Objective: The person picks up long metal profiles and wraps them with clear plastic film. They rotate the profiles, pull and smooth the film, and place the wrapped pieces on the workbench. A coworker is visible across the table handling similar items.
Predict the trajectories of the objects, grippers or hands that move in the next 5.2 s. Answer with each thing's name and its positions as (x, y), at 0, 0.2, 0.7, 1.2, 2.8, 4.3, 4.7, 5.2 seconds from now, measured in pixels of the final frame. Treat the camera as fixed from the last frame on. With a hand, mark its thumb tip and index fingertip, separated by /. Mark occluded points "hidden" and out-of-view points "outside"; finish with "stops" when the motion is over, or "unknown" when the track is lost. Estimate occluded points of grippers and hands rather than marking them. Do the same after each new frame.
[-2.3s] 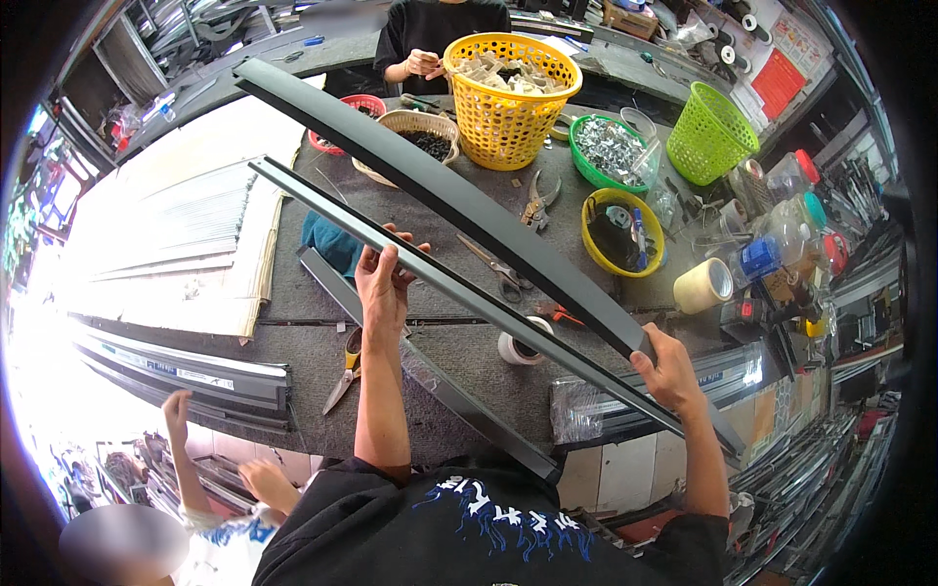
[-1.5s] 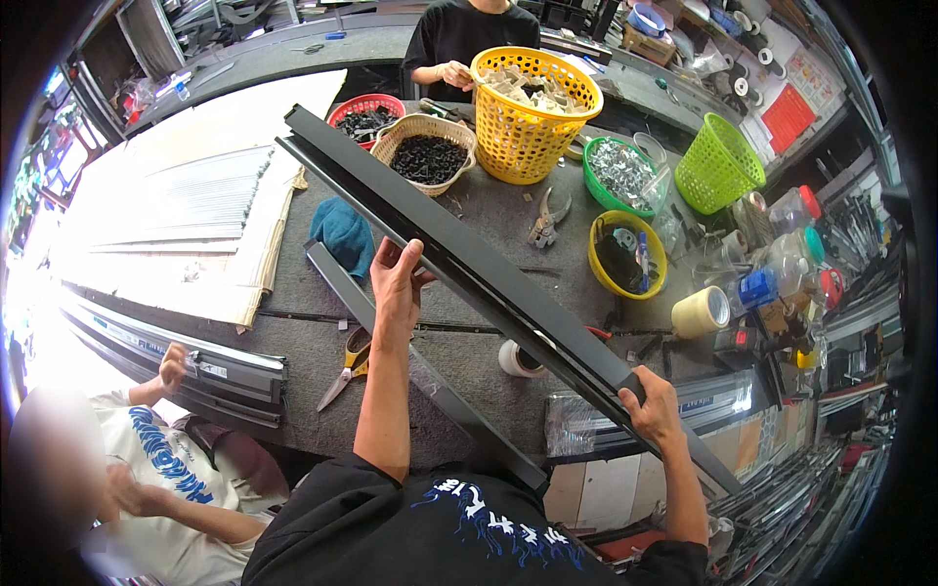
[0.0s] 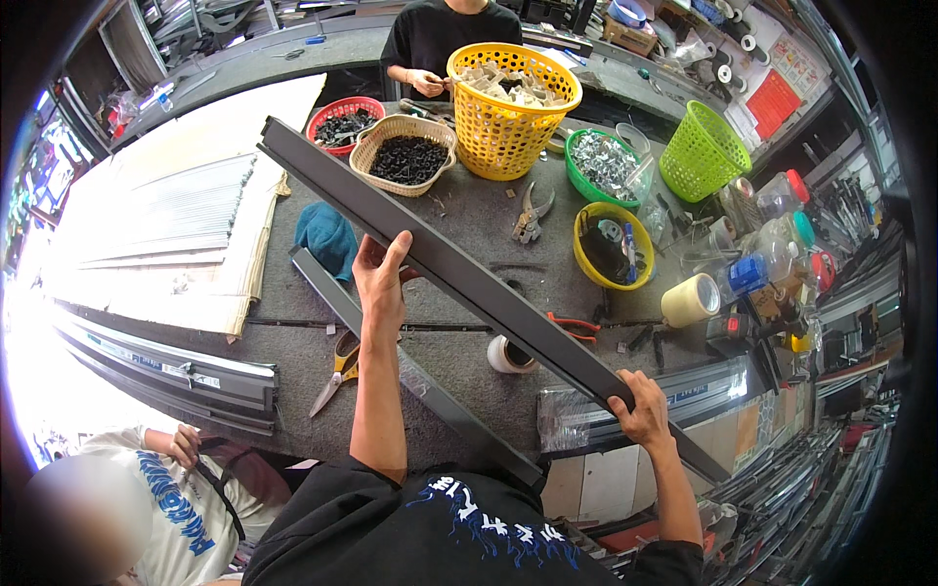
long dark grey metal profile bundle: (487, 296) (488, 295) (497, 300) (469, 322) (693, 424) (651, 496) (649, 489) (659, 495)
left hand: (404, 232)/(398, 224) (401, 229)/(400, 222) (405, 234)/(405, 225) (401, 268)/(397, 247) (757, 536)/(777, 481) (588, 483)/(610, 456) (583, 488)/(613, 451) (631, 493)/(647, 472)
right hand: (608, 398)/(621, 375) (605, 401)/(619, 381) (603, 415)/(620, 392) (601, 475)/(616, 445) (549, 479)/(571, 460) (736, 525)/(764, 493) (704, 525)/(738, 492) (669, 518)/(709, 483)

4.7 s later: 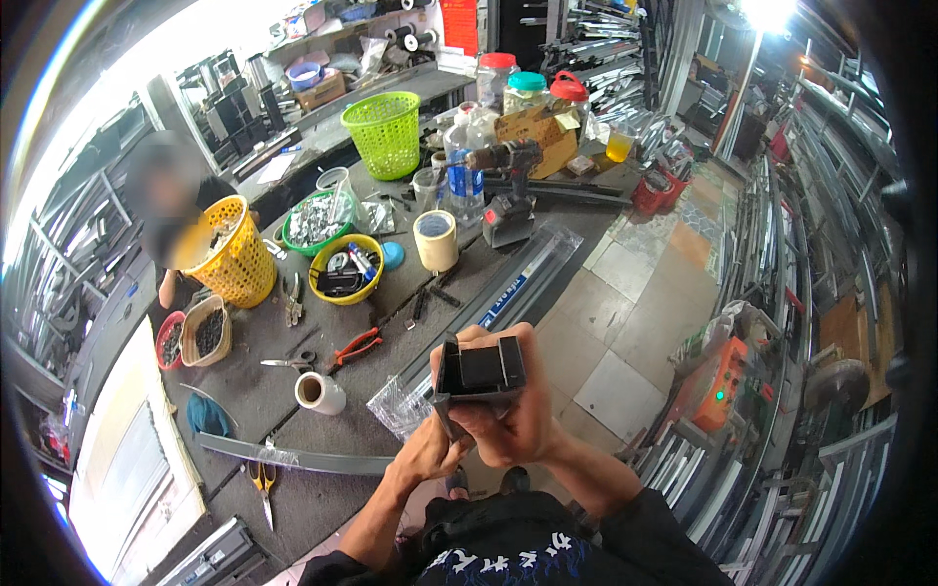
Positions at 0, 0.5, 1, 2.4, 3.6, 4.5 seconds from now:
long dark grey metal profile bundle: (462, 410) (454, 411) (456, 408) (384, 474) (303, 457) (278, 435)
left hand: (466, 446)/(460, 400) (462, 424)/(465, 397) (461, 418)/(462, 386) (281, 473)/(272, 456) (153, 427)/(175, 419) (178, 395)/(198, 393)
right hand: (439, 414)/(465, 355) (427, 428)/(443, 371) (409, 437)/(433, 363) (460, 483)/(464, 459) (556, 468)/(548, 439) (506, 482)/(501, 457)

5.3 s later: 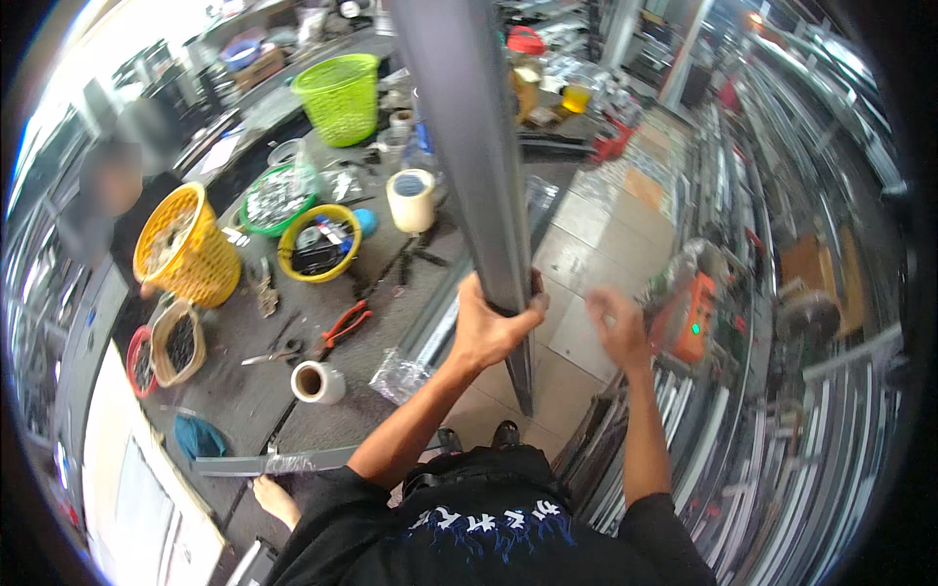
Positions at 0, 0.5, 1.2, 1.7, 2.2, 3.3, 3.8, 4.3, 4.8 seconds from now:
long dark grey metal profile bundle: (501, 264) (626, 331) (565, 367) (576, 380) (581, 405) (565, 374) (384, 370) (305, 383) (275, 343)
left hand: (538, 304)/(530, 289) (545, 380)/(539, 356) (533, 394)/(521, 365) (591, 397)/(577, 355) (605, 403)/(586, 366) (570, 386)/(554, 358) (323, 321)/(325, 328) (170, 416)/(185, 399) (184, 402)/(196, 392)
right hand: (591, 314)/(593, 300) (684, 257)/(677, 215) (607, 348)/(618, 301) (615, 386)/(616, 336) (632, 385)/(628, 333) (597, 408)/(596, 320) (523, 399)/(523, 367) (529, 334)/(519, 304) (471, 298)/(464, 279)

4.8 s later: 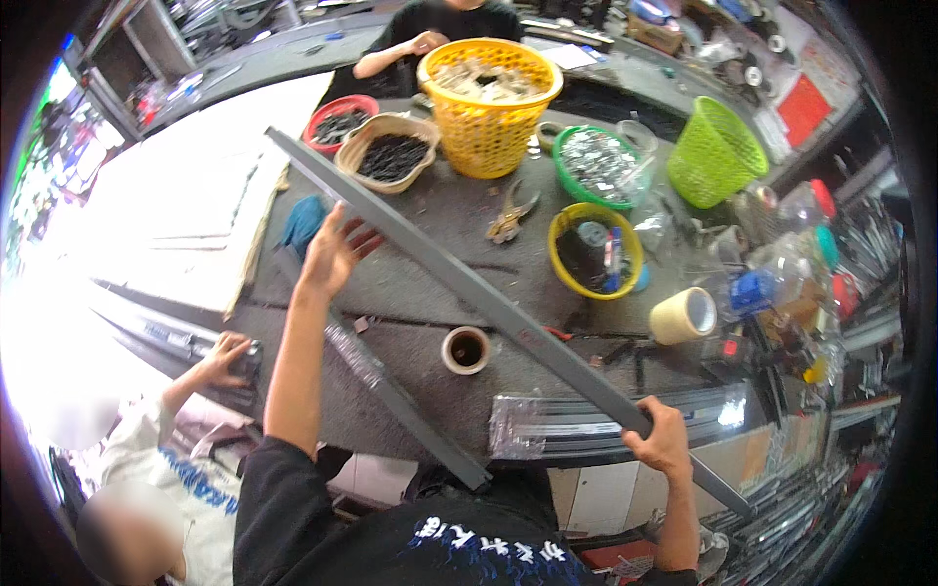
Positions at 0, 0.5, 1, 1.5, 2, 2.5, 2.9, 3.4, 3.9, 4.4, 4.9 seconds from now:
long dark grey metal profile bundle: (495, 308) (530, 332) (551, 352) (592, 361) (592, 361) (592, 361) (592, 361) (592, 361) (608, 385) (618, 391) (592, 371)
roll of clear plastic film: (466, 350) (466, 350) (461, 351) (502, 375) (515, 387) (525, 389) (547, 402) (610, 362) (595, 347) (598, 334) (580, 337)
left hand: (342, 204)/(360, 205) (480, 389)/(441, 311) (465, 366)/(434, 326) (489, 387)/(470, 343) (499, 395)/(482, 350) (467, 373)/(505, 359) (482, 385)/(531, 363) (547, 342)/(537, 312) (539, 363)/(535, 323) (536, 364)/(536, 328) (537, 382)/(528, 332)
right hand: (625, 433)/(637, 412) (610, 414)/(622, 395) (603, 416)/(616, 394) (559, 399)/(574, 379) (555, 345)/(553, 356) (532, 406)/(532, 390) (552, 429)/(564, 371) (602, 364)/(606, 329) (591, 346)/(586, 315) (589, 341)/(598, 305) (590, 341)/(594, 325)

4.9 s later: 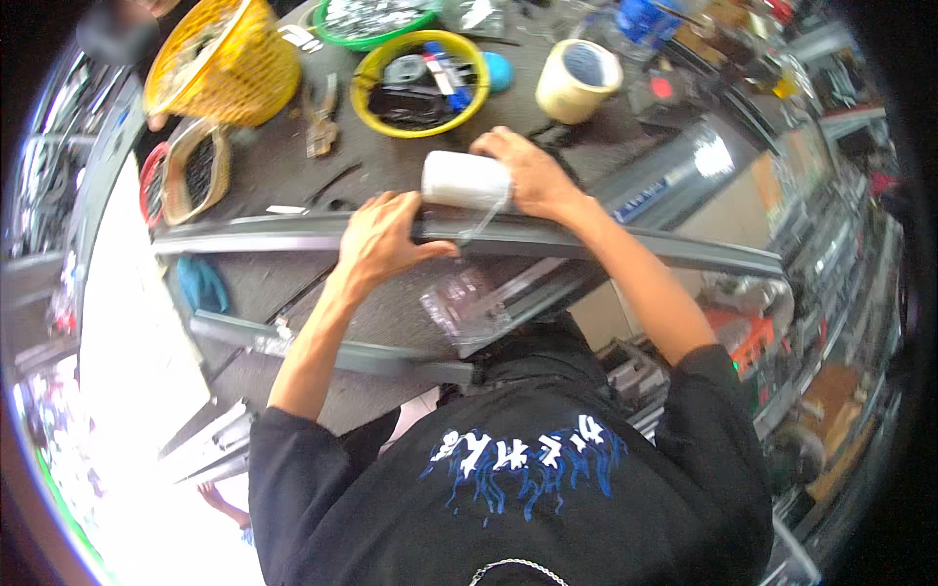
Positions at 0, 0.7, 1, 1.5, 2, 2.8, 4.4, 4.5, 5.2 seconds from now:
long dark grey metal profile bundle: (462, 231) (491, 235) (527, 235) (571, 228) (599, 226) (560, 327) (371, 331) (368, 329) (354, 329)
roll of clear plastic film: (466, 180) (479, 186) (486, 185) (486, 178) (440, 221) (556, 290) (515, 191) (513, 191) (517, 183)
left hand: (458, 254)/(418, 211) (471, 264)/(453, 160) (476, 257)/(459, 162) (478, 237)/(451, 155) (471, 217)/(444, 131) (472, 279)/(462, 237) (517, 268)/(473, 242) (516, 266)/(472, 244) (504, 245)/(460, 228)
right hand: (489, 174)/(480, 155) (505, 177)/(495, 165) (527, 178)/(517, 155) (476, 241)/(466, 243) (478, 218)/(485, 227) (608, 328)/(594, 299) (487, 154)/(524, 163) (487, 153)/(524, 162) (526, 211)/(537, 226)

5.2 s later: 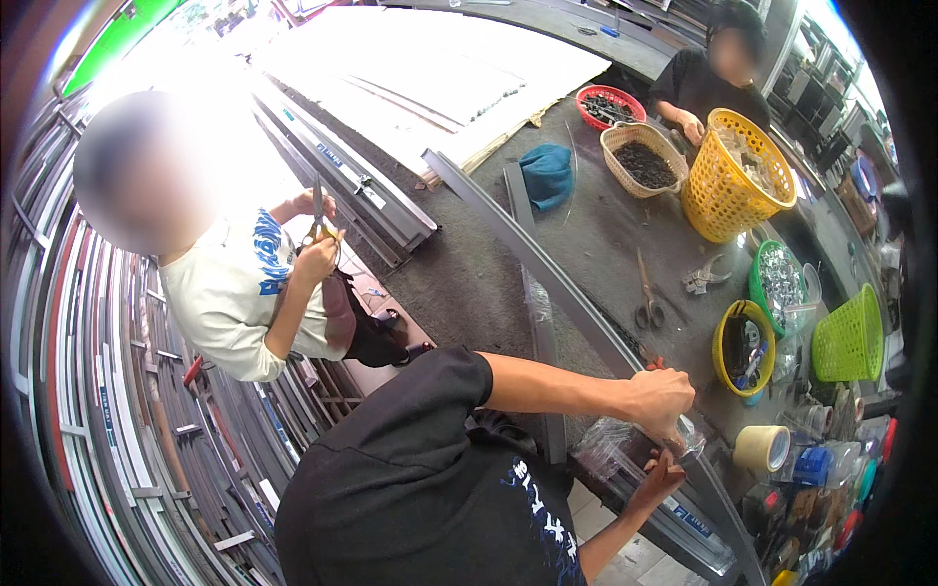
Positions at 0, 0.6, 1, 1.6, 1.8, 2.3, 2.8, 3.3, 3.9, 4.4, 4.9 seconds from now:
long dark grey metal profile bundle: (633, 374) (680, 409) (648, 464) (608, 450) (603, 494) (609, 502) (590, 479) (582, 455) (589, 522) (566, 515) (571, 500)
roll of clear plastic film: (683, 437) (623, 448) (629, 502) (666, 509) (672, 513) (685, 497) (611, 507) (594, 517) (631, 515) (627, 511) (632, 499)
left hand: (669, 450)/(664, 413) (672, 422)/(697, 383) (621, 462)/(651, 423) (602, 473)/(630, 462) (588, 480)/(620, 482) (584, 467)/(601, 467) (549, 523)/(560, 518) (542, 540)/(554, 537) (596, 495)/(597, 469) (550, 456)/(583, 473) (534, 441)/(601, 446)
right hand: (664, 451)/(653, 462) (629, 460)/(630, 469) (617, 529)/(626, 531) (672, 538)/(667, 533) (673, 541)/(666, 535) (701, 517)/(685, 512) (635, 513)/(613, 520) (612, 526)/(604, 530) (636, 535)/(629, 534) (639, 530)/(636, 504) (634, 523)/(625, 501)

